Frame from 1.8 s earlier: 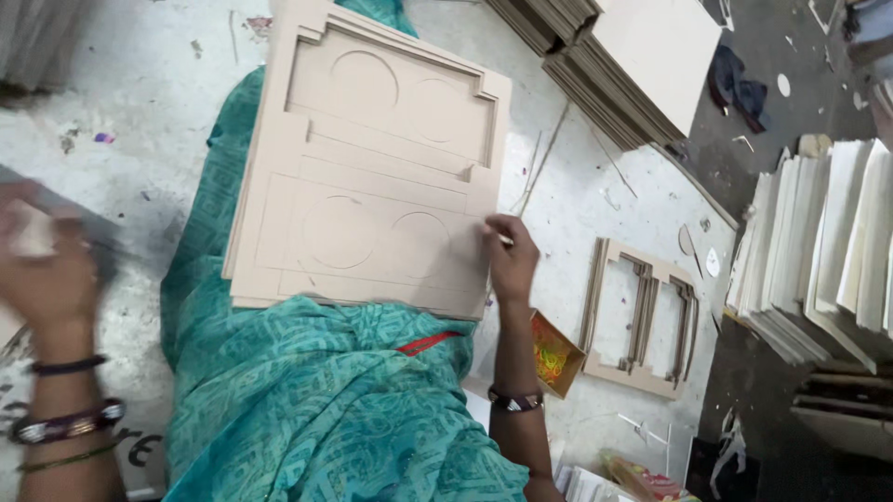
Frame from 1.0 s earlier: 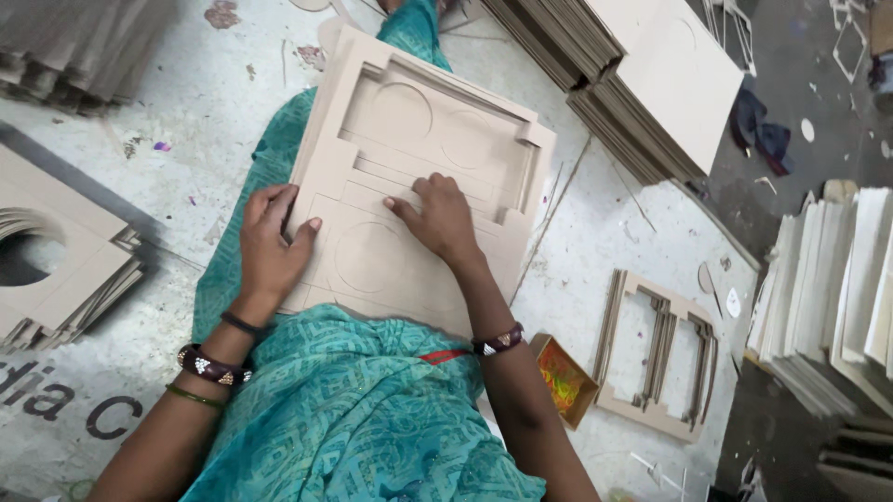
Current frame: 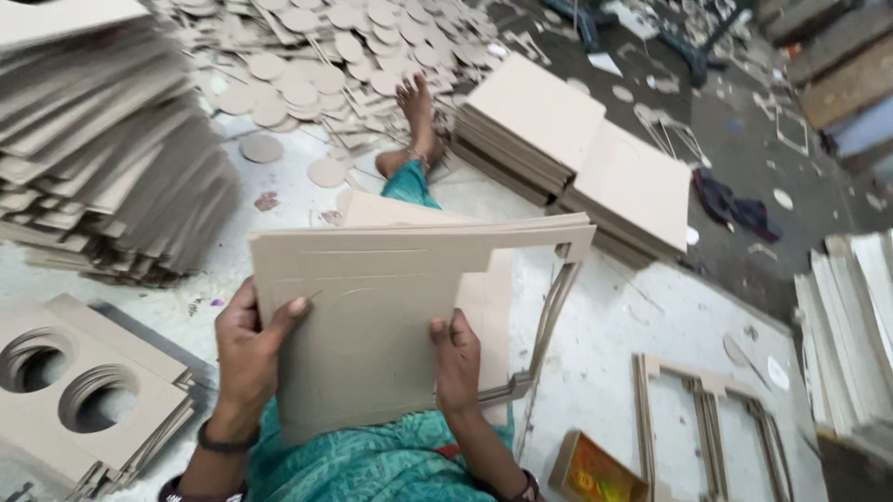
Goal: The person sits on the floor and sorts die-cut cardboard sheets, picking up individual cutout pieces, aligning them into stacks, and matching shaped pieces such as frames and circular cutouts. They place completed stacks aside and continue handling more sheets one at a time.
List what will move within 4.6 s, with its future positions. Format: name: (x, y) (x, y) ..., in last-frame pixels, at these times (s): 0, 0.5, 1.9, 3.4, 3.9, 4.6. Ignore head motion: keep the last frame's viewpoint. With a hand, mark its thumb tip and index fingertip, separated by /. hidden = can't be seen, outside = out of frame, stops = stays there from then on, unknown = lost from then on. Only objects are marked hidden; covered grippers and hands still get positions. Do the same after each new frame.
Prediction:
bunch of cardboard two-window frames: (444, 323) (446, 339) (416, 346) (445, 338) (447, 331) (480, 339)
bunch of cardboard panels with two circular cutouts: (366, 342) (355, 357) (343, 386) (366, 360) (373, 356) (378, 348)
bunch of cardboard discs: hidden hidden hidden (357, 397) (367, 397) (372, 384)
bunch of cardboard discs: (366, 315) (355, 340) hidden (367, 340) (376, 332) (386, 321)
left hand: (298, 303)/(290, 279) (283, 357)/(284, 332) (258, 363)/(289, 333) (303, 318)/(317, 284) (325, 314)/(347, 279) (374, 217)/(374, 225)
right hand: (439, 316)/(429, 316) (513, 277)/(493, 259) (441, 344)/(414, 313) (496, 298)/(477, 282) (371, 301)/(408, 266) (373, 293)/(419, 285)

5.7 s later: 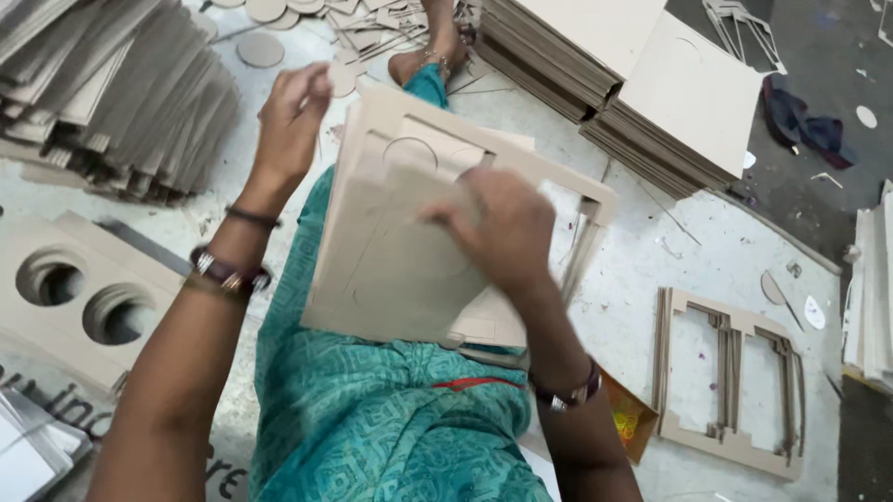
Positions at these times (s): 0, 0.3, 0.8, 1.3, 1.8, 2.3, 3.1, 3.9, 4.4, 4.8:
bunch of cardboard two-window frames: (467, 230) (430, 242) (418, 250) (482, 260) (495, 244) (522, 236) (498, 264) (495, 273) (483, 253) (469, 230)
bunch of cardboard panels with two circular cutouts: (405, 258) (418, 238) (445, 243) (428, 309) (434, 294) (454, 270) (468, 194) (479, 187) (483, 180) (467, 142)
bunch of cardboard discs: (386, 286) (405, 274) hidden hidden hidden hidden (447, 223) (444, 211) (450, 204) (446, 176)
bunch of cardboard discs: (441, 208) (450, 201) (473, 212) hidden hidden hidden (486, 168) (514, 168) (519, 157) (485, 110)
left hand: (324, 97)/(323, 101) (336, 259)/(343, 265) (351, 265)/(352, 282) (357, 257)/(368, 267) (348, 242)/(354, 266) (353, 237)/(359, 253) (447, 293)/(443, 282) (433, 292)/(433, 274) (452, 293)/(453, 270) (454, 293)/(463, 265)
right hand: (414, 215)/(464, 201) (460, 156)/(488, 155) (498, 175)/(539, 184) (483, 326)/(512, 330) (516, 274)/(543, 291) (517, 275)/(555, 275) (494, 182)/(531, 173) (572, 147)/(568, 135) (474, 229)/(489, 213) (467, 179)/(478, 166)

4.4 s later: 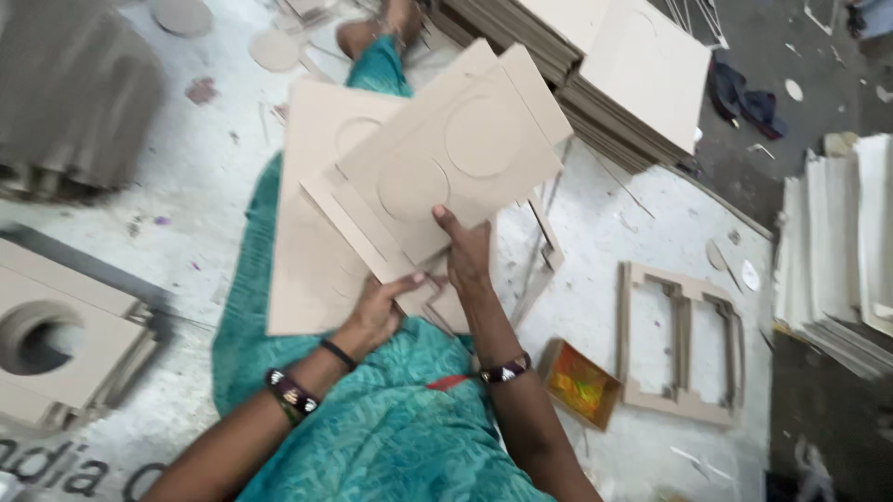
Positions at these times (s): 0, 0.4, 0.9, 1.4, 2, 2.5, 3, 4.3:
bunch of cardboard two-window frames: (453, 240) (443, 213) (459, 204) (462, 237) stops
bunch of cardboard panels with two circular cutouts: (446, 160) (428, 120) (563, 179) (538, 265) (380, 277) (371, 273) (352, 262) (356, 281)
bunch of cardboard discs: (413, 187) (408, 157) (455, 225) (506, 296) (379, 348) (381, 341) hidden hidden
bunch of cardboard discs: (483, 135) (446, 85) (593, 154) (572, 241) (382, 235) (369, 223) (336, 216) (329, 248)
left hand: (419, 279)/(419, 255) (422, 280)/(429, 249) (408, 297)/(427, 273) (333, 305)/(331, 292) (345, 325)/(371, 295) (333, 295)/(352, 278) (329, 295)/(347, 274) (301, 262)/(309, 216)
right hand: (439, 212)/(454, 194) (430, 160)/(440, 145) (546, 235)/(571, 198) (532, 320)/(543, 296) (429, 302)/(413, 297) (384, 352)/(384, 320) (488, 101)/(484, 82) (412, 259)/(398, 210)

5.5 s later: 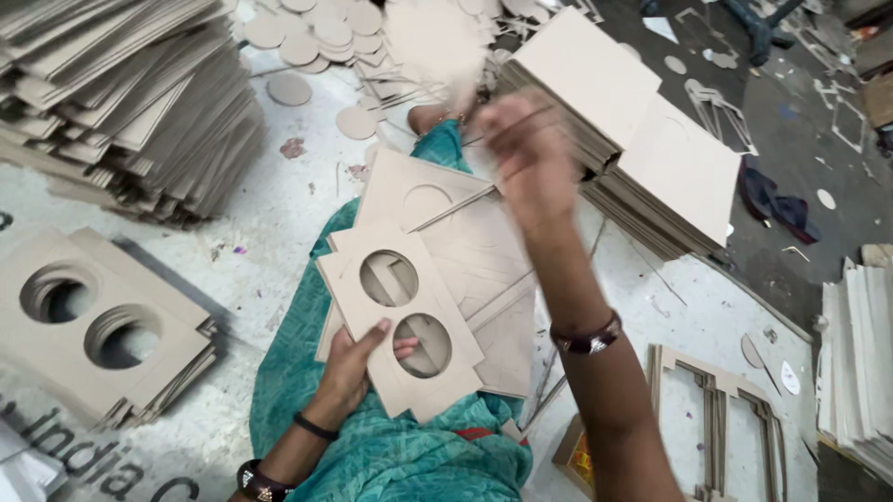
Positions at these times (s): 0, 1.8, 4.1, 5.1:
bunch of cardboard two-window frames: (495, 304) (495, 304) (729, 435) (719, 444)
left hand: (383, 320)/(388, 308) (330, 274)/(316, 252) unknown
right hand: (505, 140)/(493, 139) (560, 390)/(581, 385) (637, 437)/(655, 443) (633, 443)/(644, 446)

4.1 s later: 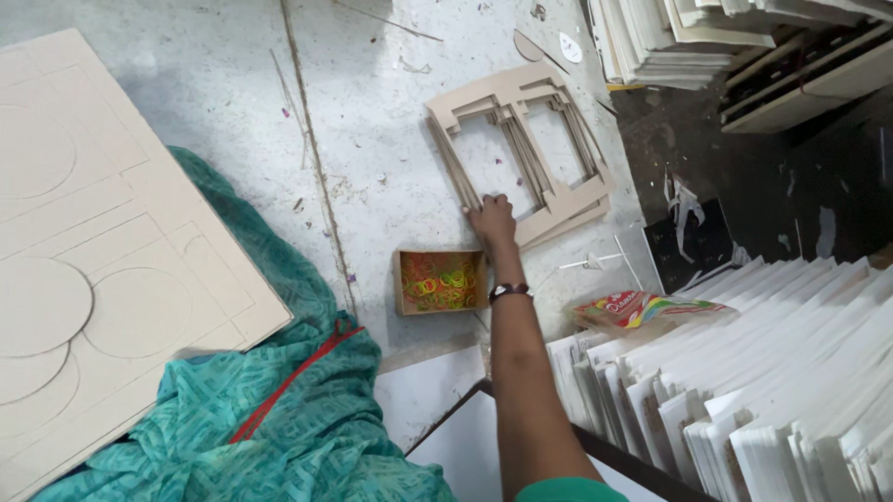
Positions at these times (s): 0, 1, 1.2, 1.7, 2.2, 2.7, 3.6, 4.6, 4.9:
single cardboard disc: (35, 304) (35, 304) (35, 304) (35, 304) (47, 277) (115, 200) hidden hidden hidden
bunch of full die-cut cardboard sheets: (70, 230) (70, 230) (13, 257) (89, 214) (99, 199) (114, 199) (133, 205) (113, 215) (121, 212)
right hand: (465, 201)/(484, 192) (467, 206)/(478, 200) (456, 183)/(476, 170) (259, 214)/(262, 182) (51, 297)/outside (169, 154)/(122, 136) (232, 108)/(231, 97) (186, 119)/(211, 99) (176, 102)/(217, 105)

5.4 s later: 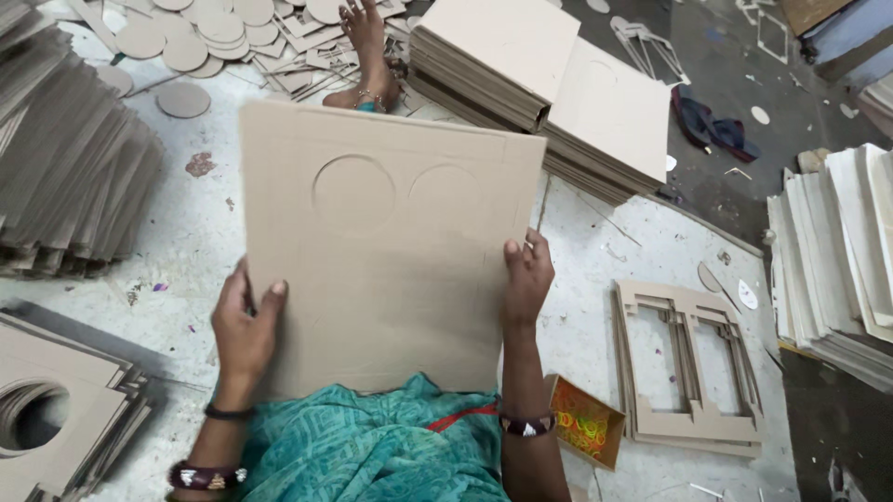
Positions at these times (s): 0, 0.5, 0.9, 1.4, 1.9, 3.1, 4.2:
bunch of full die-cut cardboard sheets: (386, 265) (403, 314) (381, 275) (379, 295) (360, 347) (342, 367) (366, 377)
left hand: (281, 284)/(260, 257) (274, 297)/(263, 267) (244, 255)/(234, 232) (222, 265)/(214, 254) (261, 289)/(235, 261) (513, 349)/(469, 337) (531, 344)/(508, 351)
right hand: (511, 245)/(516, 233) (582, 321)/(572, 299) (574, 271)/(553, 256) (646, 276)/(595, 254) (638, 297)/(587, 303) (503, 204)/(489, 232) (593, 318)/(547, 319)

